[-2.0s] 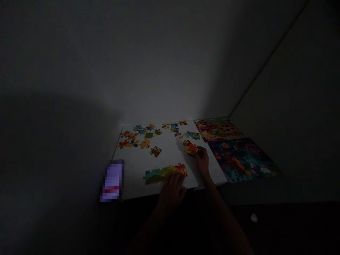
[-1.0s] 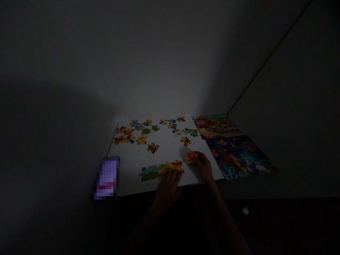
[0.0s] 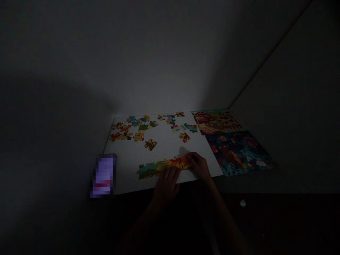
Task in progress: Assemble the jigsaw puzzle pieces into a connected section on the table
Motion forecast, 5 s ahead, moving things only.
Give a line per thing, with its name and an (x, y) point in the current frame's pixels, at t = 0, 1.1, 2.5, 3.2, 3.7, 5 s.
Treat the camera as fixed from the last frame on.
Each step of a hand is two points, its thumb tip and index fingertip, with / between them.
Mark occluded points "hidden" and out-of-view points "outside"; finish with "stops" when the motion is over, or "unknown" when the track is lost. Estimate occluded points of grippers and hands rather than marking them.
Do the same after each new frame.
left hand: (178, 182)/(180, 169) (178, 182)/(180, 169) (178, 182)/(180, 170) (178, 182)/(180, 169) (178, 185)/(181, 172) (150, 185)/(153, 174)
right hand: (188, 156)/(186, 157) (187, 157)/(185, 157) (184, 158)/(185, 157) (184, 157)/(186, 157) (184, 158)/(185, 156) (188, 168)/(185, 161)

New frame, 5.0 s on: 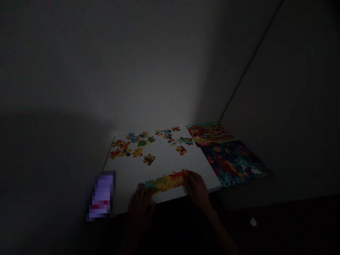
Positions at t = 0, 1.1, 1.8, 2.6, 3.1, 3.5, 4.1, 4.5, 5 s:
yellow and red puzzle piece: (181, 150) (181, 150) (181, 150) (181, 150) (181, 150) (181, 150) (184, 151) (186, 152) (189, 150)
left hand: (150, 202)/(152, 190) (151, 191)/(151, 182) (154, 191)/(151, 179) (154, 191)/(152, 179) (154, 191)/(151, 180) (154, 191)/(152, 180) (154, 191)/(154, 180) (185, 192)/(187, 182) (184, 191)/(186, 181)
right hand: (187, 181)/(183, 173) (186, 171)/(185, 169) (185, 173)/(185, 173) (187, 169)/(187, 171) (185, 146)/(187, 145) (181, 147)/(184, 144) (182, 153)/(185, 147) (183, 154)/(187, 148) (189, 151)/(191, 145)

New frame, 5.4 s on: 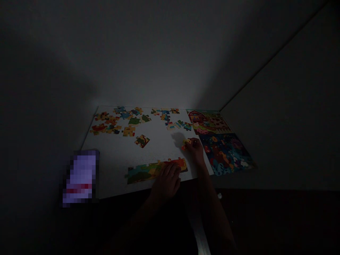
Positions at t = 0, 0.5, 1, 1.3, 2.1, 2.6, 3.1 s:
yellow and red puzzle piece: (186, 144) (181, 153) (180, 153) stops
right hand: (187, 143)/(190, 141) (181, 150)/(185, 148) (180, 151)/(182, 149) (180, 151)/(182, 149) (179, 152)/(179, 149) stops

